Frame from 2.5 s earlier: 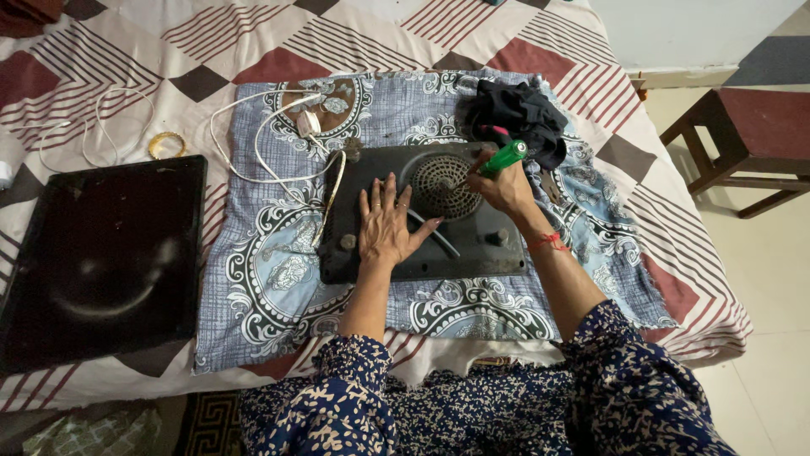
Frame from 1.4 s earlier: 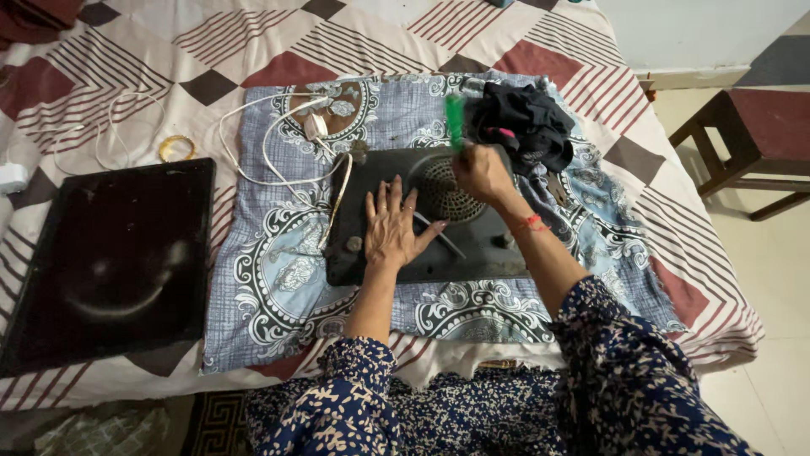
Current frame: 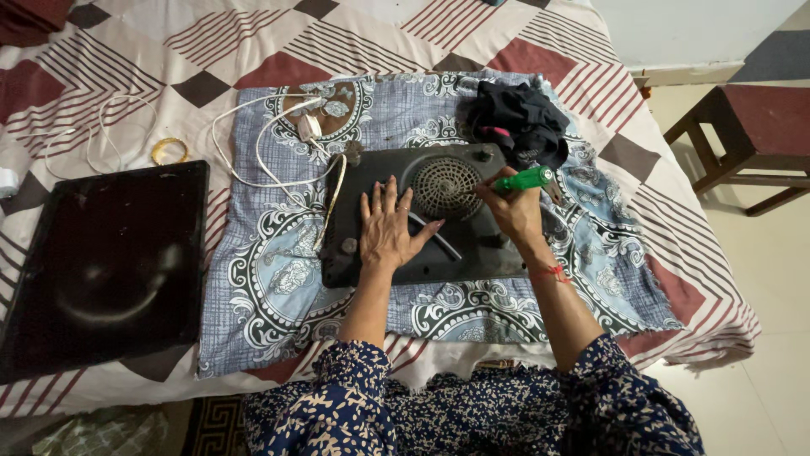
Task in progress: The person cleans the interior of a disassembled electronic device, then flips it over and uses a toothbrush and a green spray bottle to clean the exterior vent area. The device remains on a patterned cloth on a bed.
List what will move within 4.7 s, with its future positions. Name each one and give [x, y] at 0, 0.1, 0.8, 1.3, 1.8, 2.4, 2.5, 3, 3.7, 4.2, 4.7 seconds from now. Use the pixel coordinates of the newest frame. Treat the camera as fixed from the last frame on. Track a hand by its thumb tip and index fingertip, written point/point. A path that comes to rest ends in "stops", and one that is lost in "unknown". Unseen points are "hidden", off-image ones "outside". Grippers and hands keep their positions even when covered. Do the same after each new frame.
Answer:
green-handled screwdriver: [511, 184] [510, 181] [491, 194] [427, 172] [474, 147] [451, 179] [448, 184] [518, 161] [525, 193] stops
grey toothbrush: [430, 229] [430, 229] [430, 229] [430, 229] [430, 229] [430, 229] [430, 229] [430, 229] [428, 224] [486, 199] [488, 206]
left hand: [440, 223]/[406, 186] [439, 224]/[405, 187] [438, 224]/[406, 186] [440, 224]/[406, 185] [441, 224]/[405, 187] [438, 223]/[407, 185] [438, 222]/[407, 184] [440, 222]/[400, 174] [413, 204]/[395, 170] [444, 227]/[422, 188] [442, 227]/[419, 189]
right hand: [478, 190]/[488, 188] [476, 189]/[487, 187] [455, 199]/[461, 195] [421, 181]/[426, 172] [450, 167]/[459, 166] [436, 190]/[442, 185] [436, 190]/[440, 185] [490, 184]/[488, 179] [433, 237]/[440, 234] [497, 224]/[488, 210] [495, 226]/[489, 210]

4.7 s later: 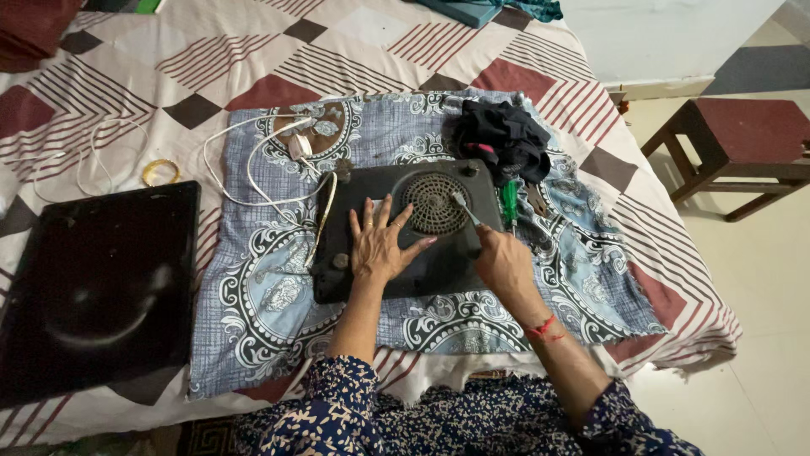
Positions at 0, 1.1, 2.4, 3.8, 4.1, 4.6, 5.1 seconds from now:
green-handled screwdriver: [510, 208] [510, 208] [510, 208] [512, 140] [464, 134] stops
grey toothbrush: [475, 219] [462, 192] [455, 207] [425, 233] stops
right hand: [482, 239]/[476, 223] [471, 210]/[463, 203] [466, 225]/[453, 208] [483, 156]/[487, 154] [449, 157]/[456, 150] stops

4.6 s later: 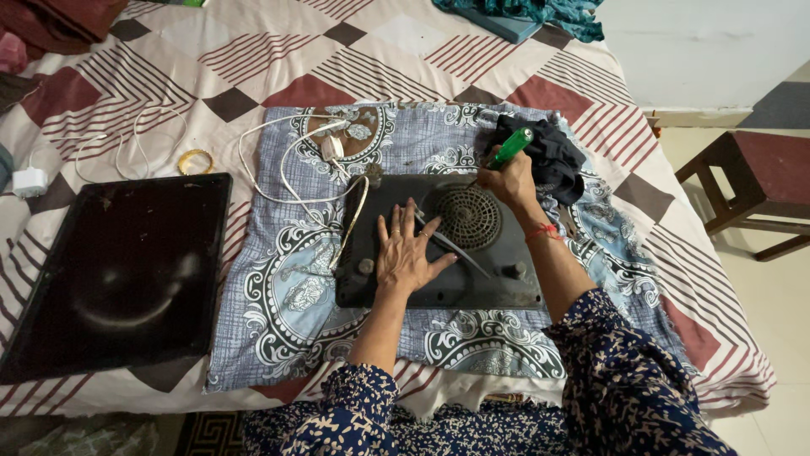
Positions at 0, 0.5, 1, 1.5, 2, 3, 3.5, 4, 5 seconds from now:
green-handled screwdriver: [506, 152] [507, 152] [502, 157] [484, 178] [487, 161] [485, 165] [510, 161] [516, 166] [510, 157]
right hand: [482, 171]/[488, 169] [482, 172]/[489, 170] [479, 178]/[484, 172] [469, 186]/[473, 182] [471, 178]/[476, 174] [473, 177]/[475, 177] [485, 171]/[493, 168] [482, 185]/[491, 180] [482, 176]/[491, 173]

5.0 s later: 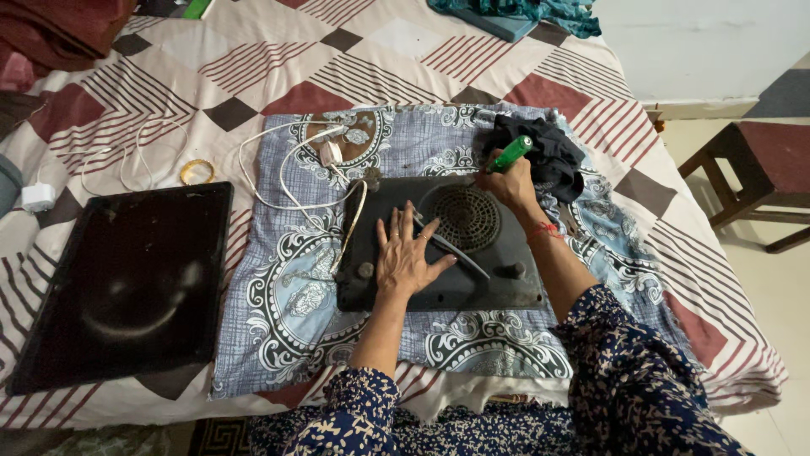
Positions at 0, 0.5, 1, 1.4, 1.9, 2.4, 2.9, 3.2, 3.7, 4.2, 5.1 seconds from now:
green-handled screwdriver: [506, 157] [497, 135] [526, 147] [564, 200] [557, 225] stops
grey toothbrush: [452, 248] [452, 248] [452, 248] [452, 248] [465, 235] [485, 183] [493, 180] [488, 189] [511, 198] [511, 184] [499, 198]
left hand: [455, 259]/[436, 218] [455, 260]/[436, 219] [455, 259]/[437, 217] [456, 257]/[429, 203] [454, 259]/[416, 199] [458, 256]/[417, 208] stops
right hand: [480, 176]/[489, 174] [476, 166]/[488, 149] [492, 168]/[503, 163] [558, 218]/[565, 223] [476, 242]/[473, 234] [506, 178]/[503, 177] [512, 185]/[509, 180] [510, 192]/[505, 190] [531, 205]/[523, 198] [524, 188]/[514, 179] [524, 210]/[511, 200]

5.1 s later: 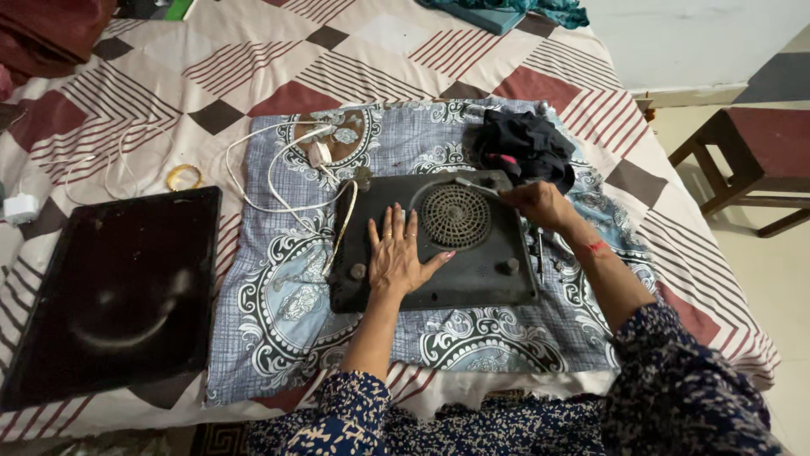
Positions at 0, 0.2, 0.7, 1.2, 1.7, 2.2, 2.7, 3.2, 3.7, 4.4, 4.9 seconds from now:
grey toothbrush: [492, 193] [493, 189] [491, 190] [459, 184] [482, 178] [470, 193] [457, 209] [489, 186] [487, 184] [503, 196] [492, 188]
right hand: [518, 203]/[505, 193] [510, 198]/[503, 191] [519, 195]/[506, 188] [483, 195]/[464, 186] [488, 190]/[487, 195] [448, 203]/[445, 199] [476, 238]/[462, 214] [512, 186]/[504, 184] [508, 189]/[498, 183] [523, 202]/[514, 198] [509, 198]/[502, 188]

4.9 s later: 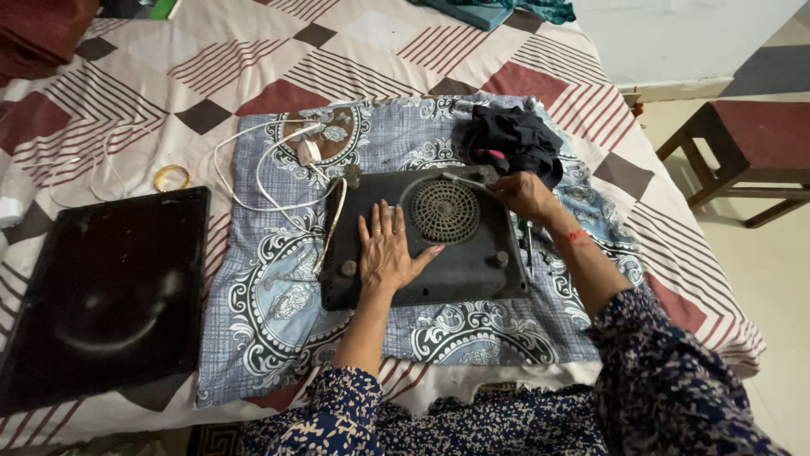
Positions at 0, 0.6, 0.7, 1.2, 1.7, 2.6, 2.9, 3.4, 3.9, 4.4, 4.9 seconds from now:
grey toothbrush: [480, 185] [480, 186] [480, 188] [517, 209] [478, 191] [519, 197] [493, 193] [482, 189] [486, 185] [503, 211] [505, 229]
right hand: [497, 195]/[489, 185] [499, 196]/[491, 188] [500, 200]/[490, 188] [547, 223]/[531, 210] [501, 199]/[490, 191] [525, 201]/[520, 190] [512, 199]/[504, 190] [505, 201]/[497, 189] [506, 193]/[502, 189] [524, 226]/[518, 217] [514, 247]/[513, 250]

